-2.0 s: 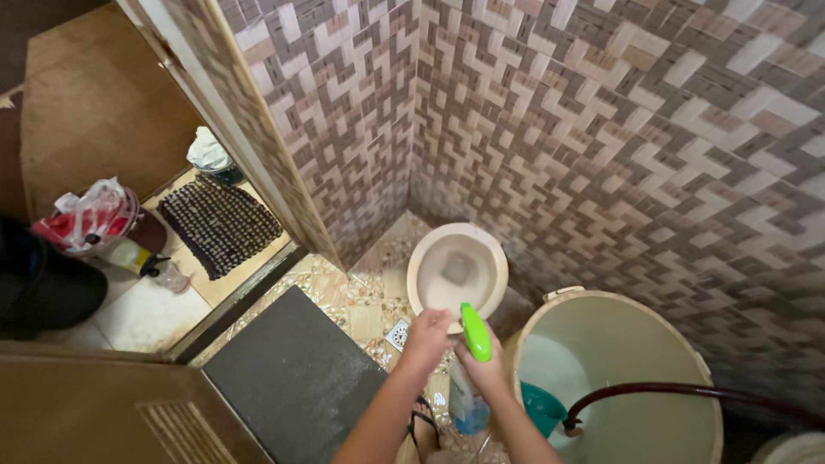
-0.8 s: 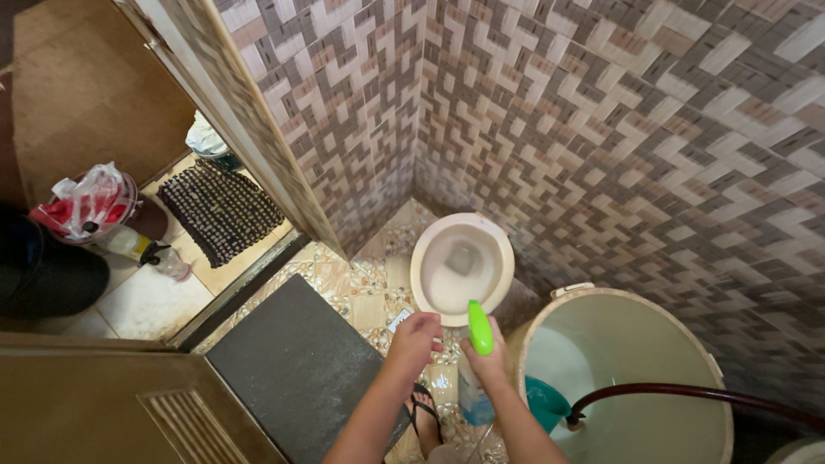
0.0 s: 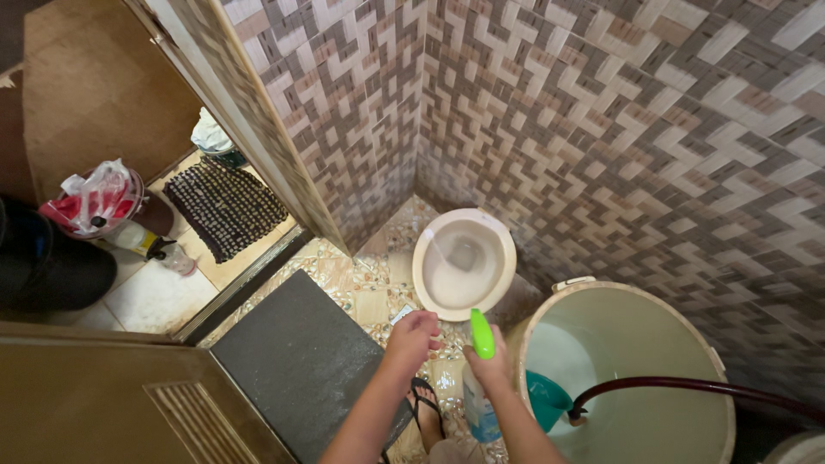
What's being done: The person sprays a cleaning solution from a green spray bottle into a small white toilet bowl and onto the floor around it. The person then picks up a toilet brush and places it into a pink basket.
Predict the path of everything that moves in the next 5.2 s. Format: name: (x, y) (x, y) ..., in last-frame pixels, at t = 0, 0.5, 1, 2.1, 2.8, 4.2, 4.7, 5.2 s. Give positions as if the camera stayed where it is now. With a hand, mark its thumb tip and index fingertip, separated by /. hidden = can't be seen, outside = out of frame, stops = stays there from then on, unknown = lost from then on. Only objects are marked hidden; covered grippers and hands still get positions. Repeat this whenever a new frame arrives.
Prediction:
spray bottle with green trigger head: (480, 378) (485, 389) (483, 385) (488, 383) (494, 380) (479, 416) (475, 442) (480, 461)
left hand: (432, 318)/(437, 318) (430, 321)/(435, 323) (426, 325)/(430, 326) (430, 323)/(436, 325) (432, 323)/(437, 324) (415, 346)/(421, 347) (411, 375)/(419, 373) (416, 389)/(421, 393)
right hand: (466, 350)/(481, 333) (469, 356)/(485, 340) (467, 352)/(483, 335) (472, 350)/(489, 334) (484, 350)/(503, 333) (460, 386)/(479, 358) (457, 409)/(476, 381) (459, 430)/(482, 396)

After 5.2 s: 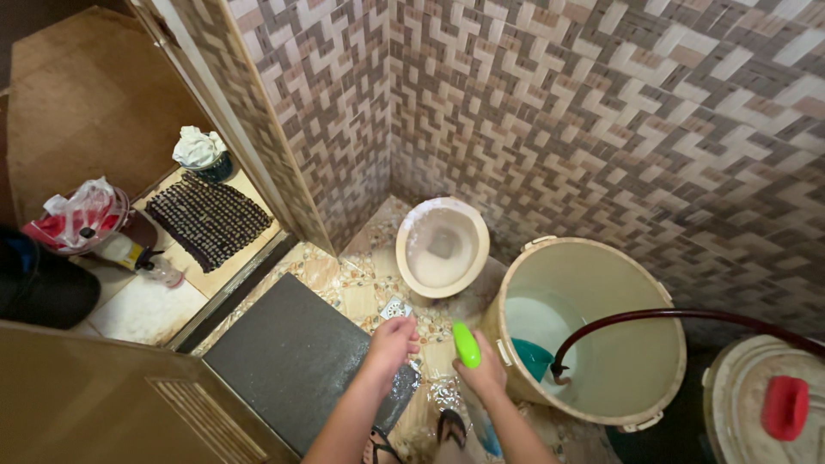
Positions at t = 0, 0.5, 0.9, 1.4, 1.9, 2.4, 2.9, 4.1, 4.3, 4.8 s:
spray bottle with green trigger head: (474, 387) (486, 398) (488, 401) (479, 405) (477, 411) (484, 411) (488, 407) (496, 374) (495, 370) (493, 361)
left hand: (413, 320)/(418, 327) (426, 323)/(430, 328) (429, 326)/(433, 336) (433, 338)/(438, 339) (437, 337)/(440, 339) (438, 337)/(442, 340) (442, 336)/(446, 339) (444, 324)/(448, 326) (444, 323)/(447, 325) (439, 319)/(443, 319)
right hand: (454, 363)/(471, 333) (466, 378)/(478, 351) (468, 378)/(479, 353) (462, 380)/(477, 359) (461, 383)/(478, 363) (470, 380)/(487, 365) (476, 377)/(496, 366) (486, 342)/(507, 329) (485, 337)/(505, 323) (481, 327)/(502, 312)

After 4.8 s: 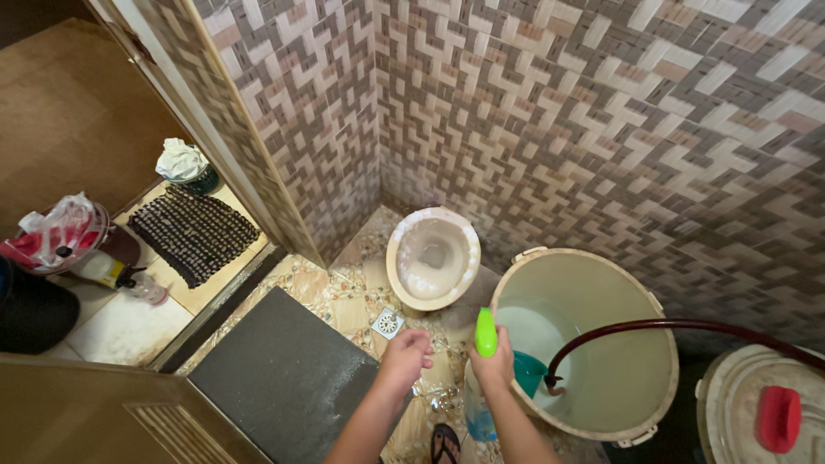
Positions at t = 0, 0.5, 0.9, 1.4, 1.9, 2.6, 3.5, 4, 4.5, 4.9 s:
spray bottle with green trigger head: (482, 378) (475, 365) (470, 356) (469, 355) (466, 349) (465, 350) (455, 367) (449, 377) (451, 387) (456, 402)
left hand: (426, 337)/(431, 336) (419, 332)/(424, 333) (415, 334)/(419, 333) (410, 331)/(415, 332) (413, 322)/(417, 320) (439, 301)/(427, 281) (409, 317)/(396, 288) (405, 322)/(390, 294) (404, 330)/(390, 303) (405, 337)/(392, 310)
right hand: (470, 342)/(490, 326) (463, 333)/(483, 318) (458, 323)/(482, 307) (458, 324)/(478, 312) (452, 316)/(472, 302) (456, 316)/(471, 301) (434, 340)/(444, 316) (427, 353)/(442, 333) (429, 367)/(445, 335) (434, 381)/(445, 352)

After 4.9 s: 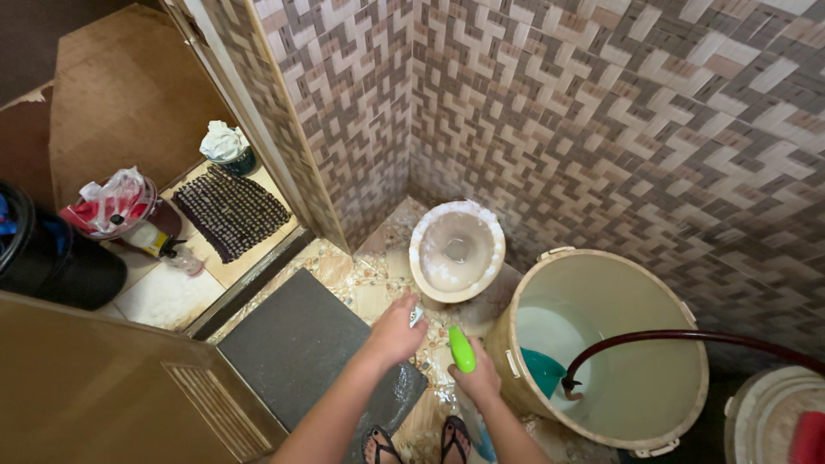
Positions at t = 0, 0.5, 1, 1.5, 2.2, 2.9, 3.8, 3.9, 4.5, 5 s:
spray bottle with green trigger head: (470, 392) (473, 403) (474, 405) (485, 416) (488, 424) (495, 431) (501, 427) (500, 426) (501, 420) (500, 410)
left hand: (425, 321)/(414, 294) (430, 328)/(417, 299) (432, 333)/(419, 305) (443, 340)/(429, 311) (446, 345)/(434, 315) (455, 347)/(443, 317) stops
right hand: (450, 369)/(463, 342) (452, 380)/(463, 351) (455, 380)/(468, 352) (464, 392)/(476, 361) (464, 398)/(483, 375) (478, 404)/(493, 382) (484, 397)/(503, 380) (483, 398)/(504, 382) (490, 387)/(509, 376) (487, 374)/(515, 356)

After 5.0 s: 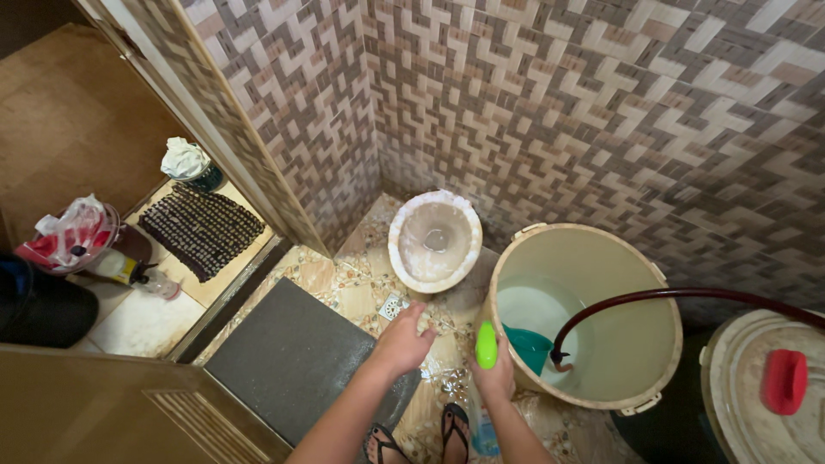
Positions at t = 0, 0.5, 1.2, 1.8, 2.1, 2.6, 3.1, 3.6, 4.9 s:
spray bottle with green trigger head: (485, 389) (485, 370) (480, 354) (451, 372) (449, 366) (445, 350) (443, 340) (448, 308) (135, 175)
left hand: (434, 330)/(420, 302) (434, 323)/(420, 296) (421, 320)/(406, 293) (403, 323)/(388, 298) (401, 321)/(387, 298) (400, 316)/(386, 292) (399, 300)/(386, 276) (400, 269)/(388, 250) (158, 176)/(130, 172)
right hand: (469, 356)/(494, 335) (473, 337)/(497, 319) (464, 326)/(478, 299) (429, 351)/(440, 320) (426, 346)/(438, 316) (423, 331)/(437, 303) (422, 318)/(438, 295) (431, 280)/(448, 265) (92, 163)/(100, 142)

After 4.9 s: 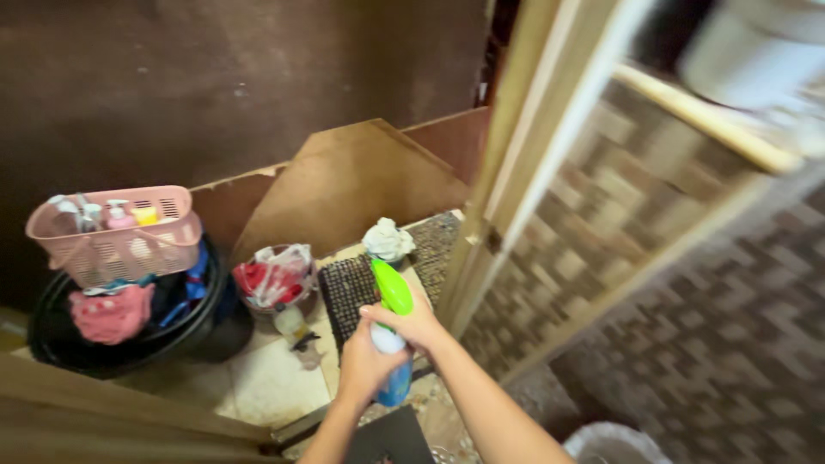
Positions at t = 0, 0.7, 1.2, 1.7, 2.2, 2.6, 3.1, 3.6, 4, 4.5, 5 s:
spray bottle with green trigger head: (391, 334) (291, 269) (276, 259) (272, 256) (268, 257) (264, 256) (268, 254) (276, 250) stops
left hand: (411, 348)/(383, 318) (308, 262)/(277, 267) (296, 246)/(258, 263) (291, 245)/(252, 260) (287, 244)/(249, 260) (282, 242)/(247, 258) (289, 242)/(249, 256) (298, 241)/(259, 249) (302, 243)/(260, 247) (307, 241)/(264, 238) (291, 246)/(256, 245)
right hand: (366, 314)/(377, 282) (340, 238)/(343, 229) (315, 223)/(315, 215) (310, 213)/(304, 214) (307, 213)/(302, 213) (303, 215)/(298, 215) (297, 218)/(293, 215) (276, 184)/(265, 184) (277, 212)/(266, 189) (253, 233)/(249, 194) (248, 233)/(240, 208)

